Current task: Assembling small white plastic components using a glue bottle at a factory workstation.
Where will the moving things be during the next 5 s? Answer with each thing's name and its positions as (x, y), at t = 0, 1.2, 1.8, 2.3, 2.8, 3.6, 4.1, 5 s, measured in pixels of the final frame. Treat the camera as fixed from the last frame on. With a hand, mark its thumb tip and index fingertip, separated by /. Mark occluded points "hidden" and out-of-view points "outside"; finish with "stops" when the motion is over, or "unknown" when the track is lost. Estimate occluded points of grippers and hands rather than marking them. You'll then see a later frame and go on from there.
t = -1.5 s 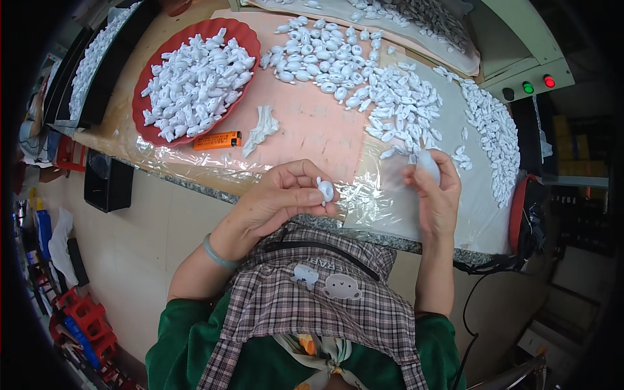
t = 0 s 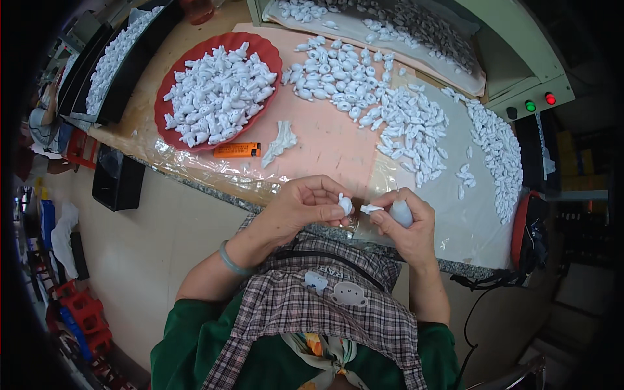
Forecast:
translucent glue bottle: (401, 213) (386, 236) (384, 236) (383, 237) (379, 246) (380, 246) (378, 249) (389, 243)
rounded white plastic body: (345, 205) (347, 233) (346, 233) (345, 232) (345, 229) (345, 228) (346, 231) hidden
slim white plastic insert: (371, 209) (357, 234) (355, 235) (354, 233) (357, 234) (357, 230) (357, 234) hidden
left hand: (342, 210)/(347, 197) (342, 243)/(347, 225) (341, 244)/(346, 226) (340, 242)/(346, 225) (340, 235)/(349, 222) (338, 232)/(348, 219) (339, 233)/(349, 222) (219, 109)/(224, 83)
right hand: (374, 211)/(378, 205) (357, 238)/(361, 229) (355, 238)/(360, 230) (354, 237)/(359, 229) (350, 237)/(363, 227) (349, 234)/(362, 229) (348, 235)/(362, 230) (363, 230)/(378, 219)

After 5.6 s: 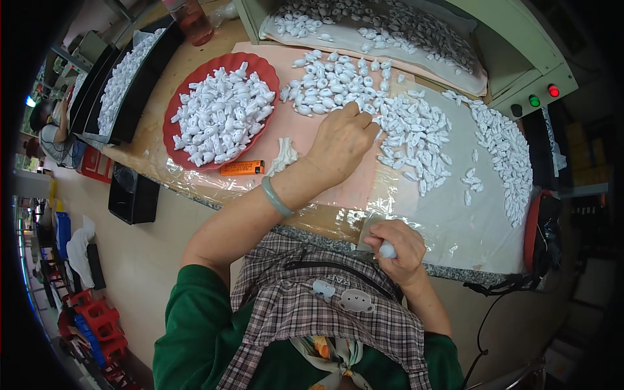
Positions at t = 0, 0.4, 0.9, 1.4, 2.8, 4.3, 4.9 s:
translucent glue bottle: (388, 250) (400, 243) (405, 224) (428, 218) (419, 229) (413, 237) (427, 223)
rounded white plastic body: (365, 141) (366, 147) (355, 195) (357, 205) (360, 216) (354, 215) (353, 209)
left hand: (366, 139)/(371, 129) (363, 155)/(370, 139) (350, 196)/(361, 182) (349, 210)/(364, 191) (349, 216)/(367, 205) (348, 216)/(356, 207) (346, 212)/(351, 201)
right hand: (364, 237)/(376, 227) (376, 230)/(387, 223) (404, 224)/(411, 206) (422, 222)/(436, 198) (425, 238)/(432, 210) (412, 251)/(429, 221) (425, 230)/(437, 207)

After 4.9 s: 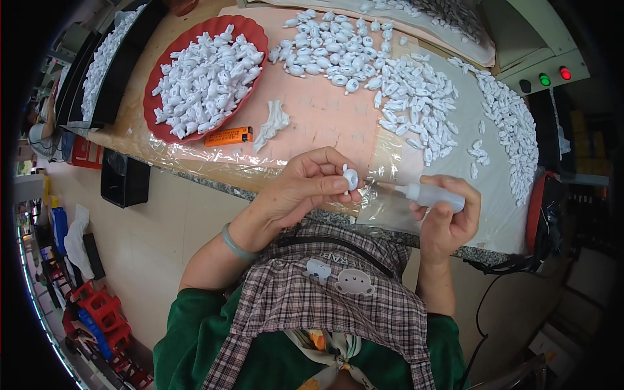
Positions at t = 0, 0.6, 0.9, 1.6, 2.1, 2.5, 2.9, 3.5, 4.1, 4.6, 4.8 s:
translucent glue bottle: (435, 196) (417, 144) (398, 135) (415, 145) (404, 169) (398, 182) (402, 209) (401, 213) (389, 195) (399, 189) (395, 188)
rounded white plastic body: (351, 178) (331, 174) (322, 173) (322, 166) (343, 163) (352, 174) (352, 198) (352, 203) (345, 183) (204, 71) hidden
slim white plastic insert: (387, 125) (387, 125) (389, 129) (392, 140) (365, 164) (362, 175) (361, 198) (361, 202) (359, 183) hidden hidden
left hand: (343, 182)/(349, 169) (323, 177)/(330, 168) (314, 174)/(321, 164) (315, 168)/(323, 161) (338, 168)/(345, 154) (348, 183)/(353, 167) (348, 208)/(353, 189) (348, 213)/(353, 195) (338, 193)/(347, 173) (209, 84)/(209, 61) (298, 95)/(305, 74)
right hand: (433, 205)/(445, 178) (405, 142)/(408, 125) (394, 138)/(393, 121) (399, 147)/(397, 132) (369, 168)/(374, 161) (364, 181)/(372, 173) (358, 210)/(372, 198) (358, 213)/(371, 201) (351, 198)/(362, 178) (369, 188)/(377, 166) (368, 186)/(374, 165)

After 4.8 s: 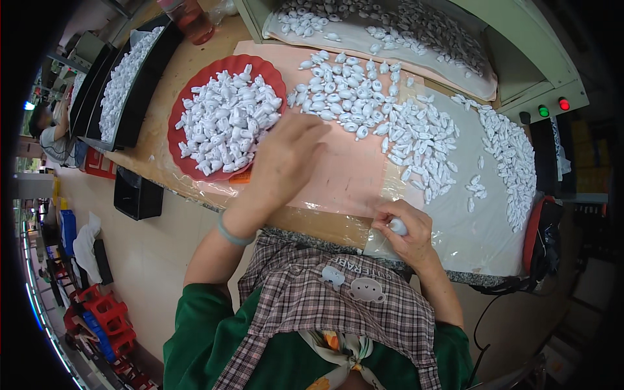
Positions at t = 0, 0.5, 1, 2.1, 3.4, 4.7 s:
translucent glue bottle: (398, 226) (399, 227) (409, 219) (429, 221) (426, 226) (448, 188)
rounded white plastic body: (363, 132) (362, 152) (361, 174) (364, 205) (366, 212) (359, 200)
left hand: (316, 144)/(322, 126) (358, 142)/(359, 131) (359, 180)/(366, 167) (356, 208)/(370, 194) (359, 210)/(372, 201) (354, 201)/(360, 193)
right hand: (375, 224)/(380, 207) (377, 223)/(383, 208) (394, 220)/(403, 195) (436, 228)/(442, 196) (428, 235)/(438, 208) (437, 192)/(447, 177)

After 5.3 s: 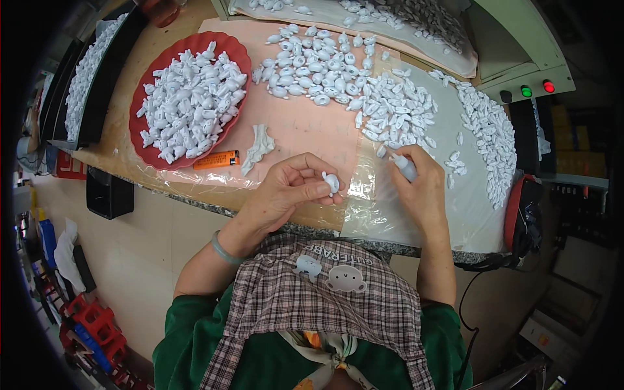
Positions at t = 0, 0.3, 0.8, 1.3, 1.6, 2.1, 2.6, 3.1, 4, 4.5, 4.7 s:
translucent glue bottle: (405, 167) (393, 190) (380, 203) (379, 214) (379, 214) (380, 216) (375, 220) (392, 208) (392, 205) (405, 197) (417, 190)
rounded white plastic body: (331, 183) (339, 187) (342, 200) (341, 213) (341, 213) (341, 213) (337, 205) (223, 116) hidden hidden hidden
slim white plastic insert: hidden (360, 186) (354, 200) (351, 214) (351, 215) (352, 214) (350, 209) (236, 111) hidden hidden hidden
rounded white plastic body: hidden hidden hidden hidden hidden hidden hidden hidden (343, 98) (344, 170) (345, 176)
left hand: (327, 184)/(335, 174) (335, 192)/(344, 176) (337, 207)/(345, 190) (338, 221)/(345, 206) (338, 221)/(345, 208) (337, 221)/(345, 206) (333, 213)/(346, 197) (229, 130)/(229, 107) (338, 111)/(344, 95) (333, 171)/(350, 154) (336, 178)/(351, 163)
right hand: (396, 165)/(398, 155) (371, 186)/(373, 184) (355, 201)/(359, 198) (351, 218)/(356, 211) (350, 218)/(356, 212) (351, 216)/(357, 210) (345, 215)/(355, 204) (363, 206)/(373, 192) (367, 202)/(374, 190) (397, 197)/(406, 177) (409, 195)/(422, 169)

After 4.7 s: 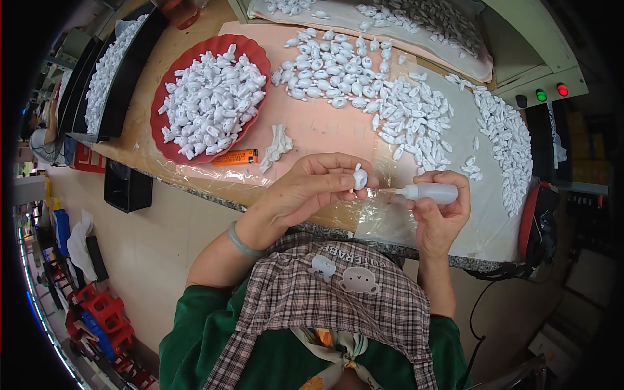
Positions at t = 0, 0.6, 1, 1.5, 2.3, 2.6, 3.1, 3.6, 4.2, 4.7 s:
translucent glue bottle: (431, 193) (430, 204) (428, 204) (427, 204) (425, 210) (423, 210) (451, 177) (414, 162) (404, 186) (395, 201)
rounded white plastic body: (360, 177) (362, 185) (362, 186) (364, 190) (359, 188) (357, 185) (349, 178) (344, 179) (345, 182) (352, 195)
slim white plastic insert: (398, 153) (398, 153) (398, 153) (398, 153) (398, 153) (398, 153) (398, 153) (399, 152) (368, 184) (362, 196)
left hand: (351, 178)/(366, 164) (350, 185)/(368, 172) (351, 185)/(368, 173) (353, 188)/(370, 179) (352, 186)/(362, 180) (350, 183)/(358, 174) (341, 178)/(350, 170) (336, 179)/(343, 169) (338, 183)/(346, 173) (346, 202)/(352, 188)
right hand: (422, 198)/(436, 173) (439, 213)/(446, 178) (434, 212)/(441, 181) (432, 212)/(439, 183) (424, 221)/(440, 193) (422, 219)/(437, 193) (443, 178)/(452, 164) (405, 159)/(415, 151) (377, 182)/(378, 177) (367, 200)/(372, 194)

